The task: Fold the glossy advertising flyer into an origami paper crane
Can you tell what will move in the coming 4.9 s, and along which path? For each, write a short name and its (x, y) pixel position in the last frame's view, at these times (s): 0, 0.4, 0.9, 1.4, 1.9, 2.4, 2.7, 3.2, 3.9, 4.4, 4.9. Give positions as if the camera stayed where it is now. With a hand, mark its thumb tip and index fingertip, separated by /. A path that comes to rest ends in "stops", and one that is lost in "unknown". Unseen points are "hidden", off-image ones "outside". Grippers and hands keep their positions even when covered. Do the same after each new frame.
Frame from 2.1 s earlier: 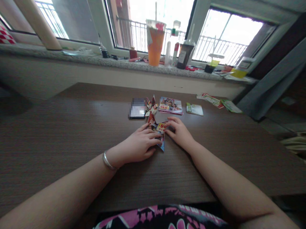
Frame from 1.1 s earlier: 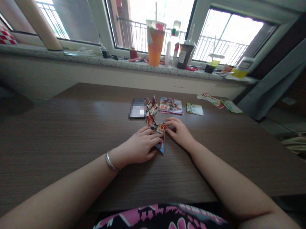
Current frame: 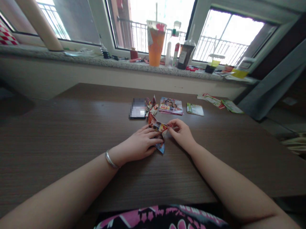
partly folded glossy flyer: (159, 131) (158, 130) (159, 134) (157, 137) (158, 138) (159, 138) (159, 137) (156, 129) (157, 131) (158, 130) (161, 129)
left hand: (157, 148)/(165, 143) (157, 144)/(161, 135) (158, 147)/(161, 126) (158, 153)/(160, 124) (158, 152)/(162, 127) (157, 147)/(163, 127) (154, 144)/(162, 126) (153, 135)/(158, 121) (155, 133)/(158, 130) (158, 133)/(159, 129) (158, 133)/(159, 131)
right hand: (168, 128)/(167, 126) (169, 127)/(168, 125) (168, 128)/(166, 127) (166, 132)/(162, 132) (166, 135)/(163, 129) (166, 134)/(164, 131) (166, 131)/(166, 129) (169, 131)/(166, 127) (164, 133)/(164, 133) stops

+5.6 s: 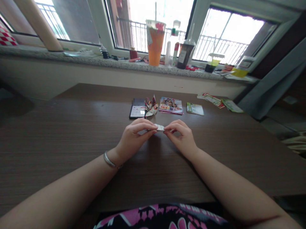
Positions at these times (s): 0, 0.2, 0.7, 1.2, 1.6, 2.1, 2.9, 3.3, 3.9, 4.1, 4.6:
left hand: (157, 131)/(157, 130) (157, 132)/(157, 127) (155, 130)/(155, 127) (157, 134)/(158, 134) (157, 134)/(159, 134) (157, 136)/(158, 137) (157, 135)/(158, 139) (156, 136)/(157, 139) (155, 135)/(156, 138) stops
right hand: (165, 132)/(164, 131) (166, 131)/(165, 131) (167, 130)/(165, 130) (164, 134)/(163, 134) (164, 134)/(163, 136) (164, 138)/(161, 139) (163, 138)/(161, 139) (165, 134)/(163, 136) (167, 132)/(165, 133) (170, 129)/(168, 130) (167, 132)/(166, 134)

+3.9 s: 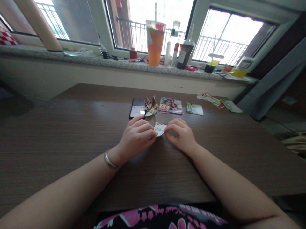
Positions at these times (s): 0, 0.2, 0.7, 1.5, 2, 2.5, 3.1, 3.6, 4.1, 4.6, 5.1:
partly folded glossy flyer: (160, 129) (159, 129) (160, 129) (158, 125) (155, 123) (154, 119) (157, 120) (159, 121) (158, 121) (159, 126) (158, 127)
left hand: (155, 134)/(156, 137) (155, 134)/(154, 137) (155, 134)/(154, 137) (153, 129)/(153, 130) (149, 128)/(152, 129) (151, 124)/(150, 122) (149, 125)/(144, 122) (152, 123)/(151, 120) (151, 125)/(149, 128) (154, 127)/(154, 129) (158, 130)/(157, 131)
right hand: (167, 132)/(165, 133) (170, 129)/(168, 129) (167, 132)/(166, 133) (169, 129)/(168, 129) (166, 130)/(167, 132) (165, 129)/(166, 130) (165, 128)/(164, 128) (164, 128)/(166, 129) (168, 125)/(168, 127) (165, 128)/(164, 131) (161, 131)/(163, 131)

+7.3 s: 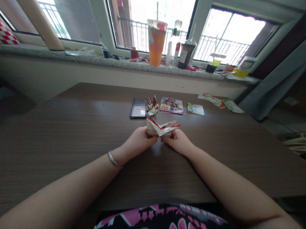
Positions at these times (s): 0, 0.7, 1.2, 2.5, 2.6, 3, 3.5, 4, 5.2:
partly folded glossy flyer: (161, 129) (159, 128) (160, 130) (160, 136) stops
left hand: (158, 137)/(160, 136) (161, 137)/(162, 135) (160, 130)/(158, 131) (162, 133)/(159, 133) (162, 133)/(159, 132) (161, 135)/(159, 134) (159, 135)/(160, 135) (159, 134)/(158, 134) (161, 138)/(160, 136)
right hand: (160, 137)/(158, 136) (164, 130)/(164, 131) (164, 131)/(165, 130) (163, 134)/(163, 133) (163, 134)/(163, 133) (163, 137)/(162, 135) (163, 137)/(163, 137) (163, 135)/(163, 134) (162, 138)/(163, 136)

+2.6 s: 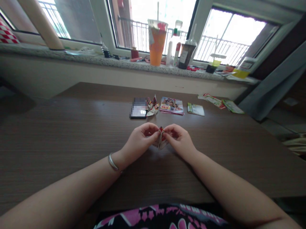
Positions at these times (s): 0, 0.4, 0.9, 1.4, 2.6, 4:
partly folded glossy flyer: (160, 137) (160, 139) (161, 139) (160, 139) (161, 137) (159, 127)

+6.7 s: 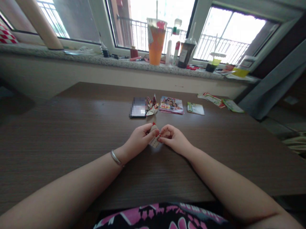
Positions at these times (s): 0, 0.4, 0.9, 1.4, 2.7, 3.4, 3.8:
partly folded glossy flyer: (155, 135) (154, 143) (160, 131) (164, 131) (165, 131) stops
left hand: (159, 131)/(154, 137) (159, 129)/(154, 141) (159, 134)/(156, 121) (160, 146)/(167, 138) (160, 146)/(166, 140) stops
right hand: (157, 141)/(161, 135) (156, 147)/(159, 141) (162, 134)/(164, 135) (168, 132)/(167, 130) (165, 134)/(165, 128) (166, 128)/(168, 123) (166, 123)/(170, 122)

